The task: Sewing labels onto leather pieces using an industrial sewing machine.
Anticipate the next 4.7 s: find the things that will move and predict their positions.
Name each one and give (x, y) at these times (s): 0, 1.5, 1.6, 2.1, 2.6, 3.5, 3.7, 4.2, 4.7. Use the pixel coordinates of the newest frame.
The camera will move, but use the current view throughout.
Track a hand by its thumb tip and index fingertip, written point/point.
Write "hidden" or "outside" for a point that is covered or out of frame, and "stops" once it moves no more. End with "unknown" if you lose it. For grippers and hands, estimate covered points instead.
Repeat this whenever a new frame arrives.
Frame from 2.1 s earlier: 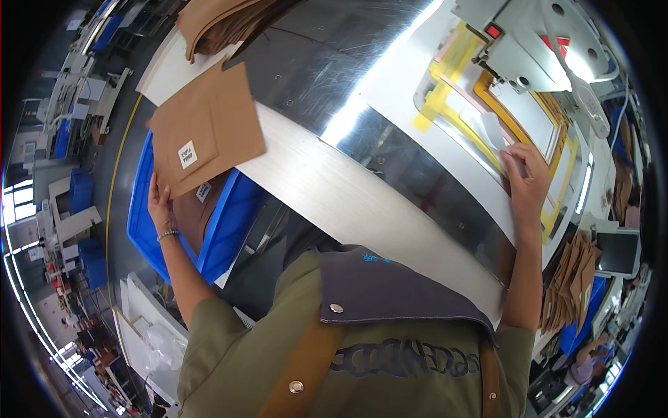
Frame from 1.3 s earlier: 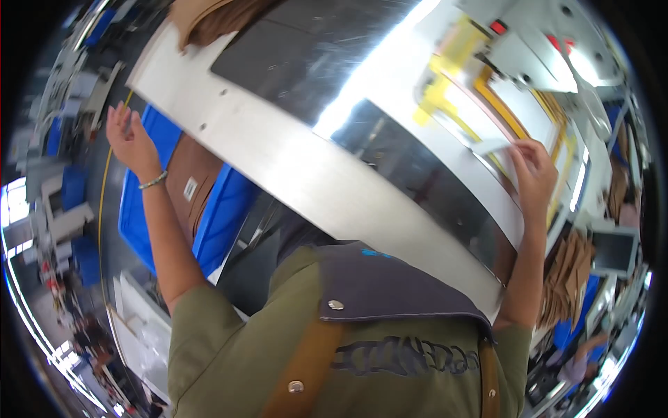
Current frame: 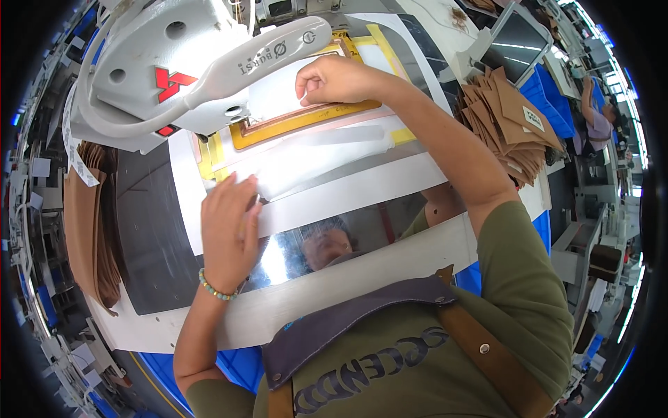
white backing sheet: (280, 96) (290, 87) (291, 86) (294, 86) stops
left hand: (253, 209)/(253, 179) (246, 170)/(233, 139) unknown
right hand: (304, 103)/(305, 99) (349, 92)/(346, 93) (351, 93)/(348, 93) (351, 82)/(344, 88) (369, 85)/(354, 90) (333, 183)/(316, 168) (348, 203)/(335, 190) unknown

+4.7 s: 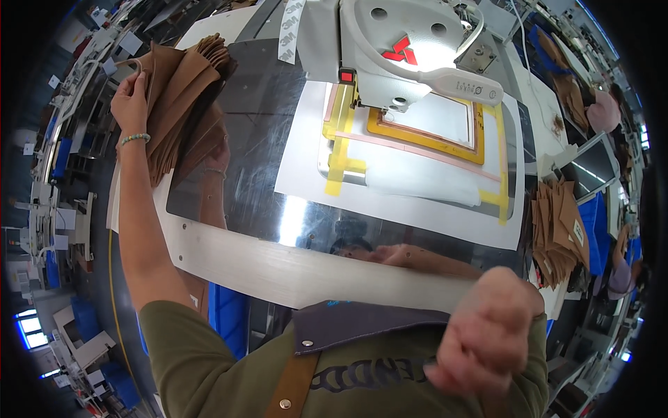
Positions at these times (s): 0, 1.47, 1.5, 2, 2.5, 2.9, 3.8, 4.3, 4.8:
large brown leather panel: (155, 94) (406, 115) (415, 114) (440, 121) (442, 120) (441, 119) (505, 147) stops
small brown leather pocket with label: (573, 226) (573, 226) (573, 226) (573, 226) (573, 226) (573, 226) (575, 218) (574, 171) (428, 124)
left hand: (146, 76)/(145, 75) (278, 124)/(295, 109) (291, 123)/(309, 108) (319, 136)/(337, 122) (331, 151)/(340, 123) (330, 148)/(341, 123) (323, 144)/(338, 120) (316, 141)/(330, 113) (326, 131)/(337, 106)
right hand: (421, 350)/(425, 365) (451, 170)/(452, 169) (463, 174)/(464, 173) (491, 188)/(498, 171) (486, 198)/(496, 174) (482, 196)/(494, 172) (588, 211)/(590, 203) (587, 184)/(586, 180) (451, 128)/(456, 128)

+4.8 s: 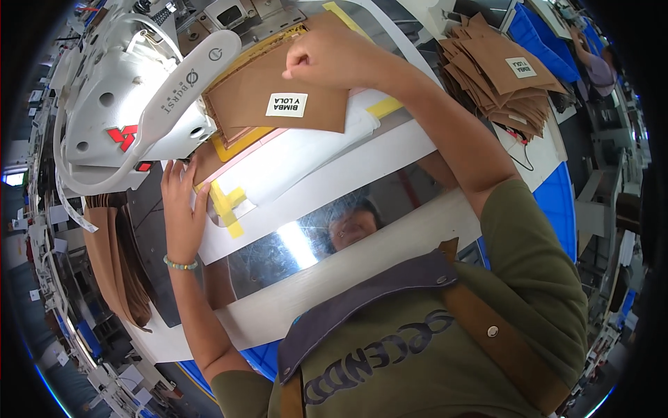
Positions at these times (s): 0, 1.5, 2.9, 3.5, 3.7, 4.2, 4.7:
small brown leather pocket with label: (280, 92) (250, 97) (270, 78) (269, 78) (279, 83) (283, 119) (293, 130)
left hand: (204, 185)/(194, 158) (209, 127)/(217, 104) (205, 112)/(205, 88) (205, 112)/(207, 92) (212, 122)/(214, 102) (186, 163)/(190, 156) (204, 196)/(209, 183)
right hand: (293, 80)/(302, 72) (262, 87)/(255, 90) (253, 119)/(234, 129) (252, 122)/(233, 135) (258, 119)/(238, 128) (257, 127)/(241, 126) (281, 128)/(260, 125)

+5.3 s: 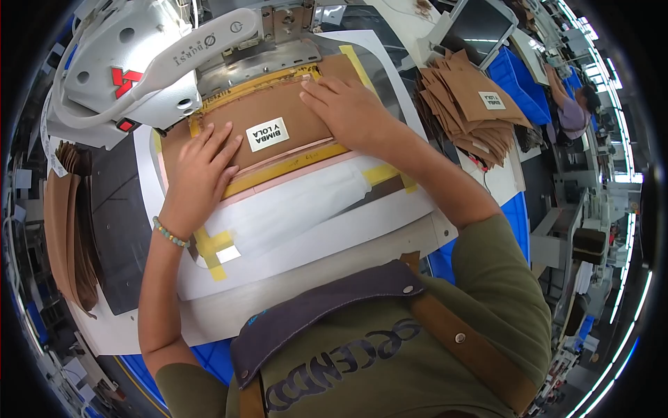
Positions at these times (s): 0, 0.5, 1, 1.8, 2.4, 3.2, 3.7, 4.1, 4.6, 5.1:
small brown leather pocket with label: (265, 125) (263, 129) (251, 133) (199, 153) (169, 170) (165, 172) (163, 167) (158, 154) (152, 136) (146, 139)
left hand: (228, 168)/(237, 137) (235, 166)/(238, 135) (239, 163)/(240, 131) (225, 159)/(228, 132) (208, 154)/(211, 138) (207, 197)/(211, 165) (204, 197)/(210, 159) (206, 188)/(210, 150) (203, 163)/(203, 127) (182, 145)/(184, 127)
right hand: (328, 113)/(305, 95) (328, 113)/(304, 93) (314, 115)/(293, 97) (262, 135)/(245, 118) (254, 152)/(238, 139) (230, 151)/(212, 143) (238, 174)/(217, 159) (237, 177)/(223, 165) (239, 154)/(221, 146) (244, 131)/(231, 125)

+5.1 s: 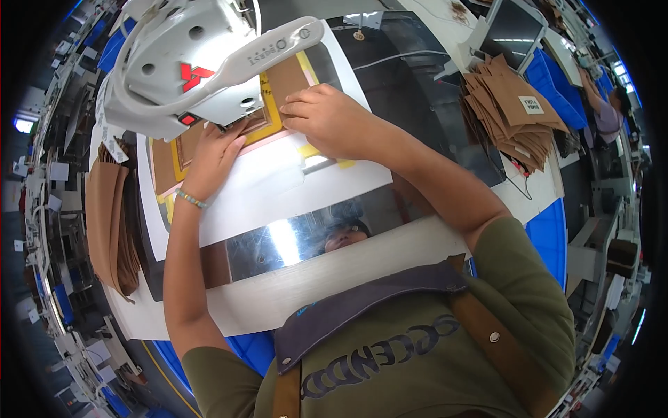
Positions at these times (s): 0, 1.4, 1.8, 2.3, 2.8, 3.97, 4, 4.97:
large brown leather panel: (224, 123) (303, 90) (311, 87) (174, 208) (204, 349) hidden hidden hidden
small brown leather pocket with label: (204, 134) (293, 89) (306, 86) (160, 225) (208, 357) hidden hidden hidden
left hand: (237, 142)/(238, 125) (212, 135)/(207, 122) (223, 141)/(217, 128) (130, 286)/(121, 263) (231, 390)/(214, 382) (297, 185)/(288, 158) (297, 186)/(288, 160) (290, 178)/(285, 177)
right hand: (301, 130)/(288, 124) (320, 173)/(303, 162) (325, 167)/(312, 158) (342, 157)/(324, 153) (351, 159)/(325, 153) (378, 143)/(358, 123) (374, 149)/(353, 129) (319, 178)/(320, 162)

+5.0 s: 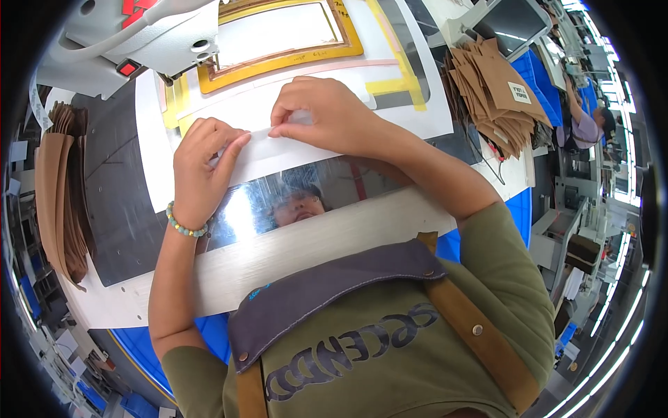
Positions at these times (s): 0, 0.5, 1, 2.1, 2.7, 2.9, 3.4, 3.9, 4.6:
white backing sheet: (269, 138) (282, 65) (250, 39) (267, 32) (268, 35) (273, 35) (269, 34) (258, 33) (258, 33)
left hand: (242, 139)/(237, 138) (234, 138)/(233, 120) (217, 128)/(205, 96) (217, 116)/(203, 83) (216, 116)/(202, 83) (217, 115)/(205, 83) (224, 115)/(209, 86) (83, 138)/(70, 123) (58, 180)/(53, 176)
right hand: (276, 139)/(278, 121) (295, 59)/(292, 58) (265, 48)/(262, 47) (339, 37)/(335, 42) (338, 39)/(333, 41) (330, 32)/(326, 37) (344, 14)/(330, 19) (350, 22)/(335, 23) (318, 29)/(301, 31)

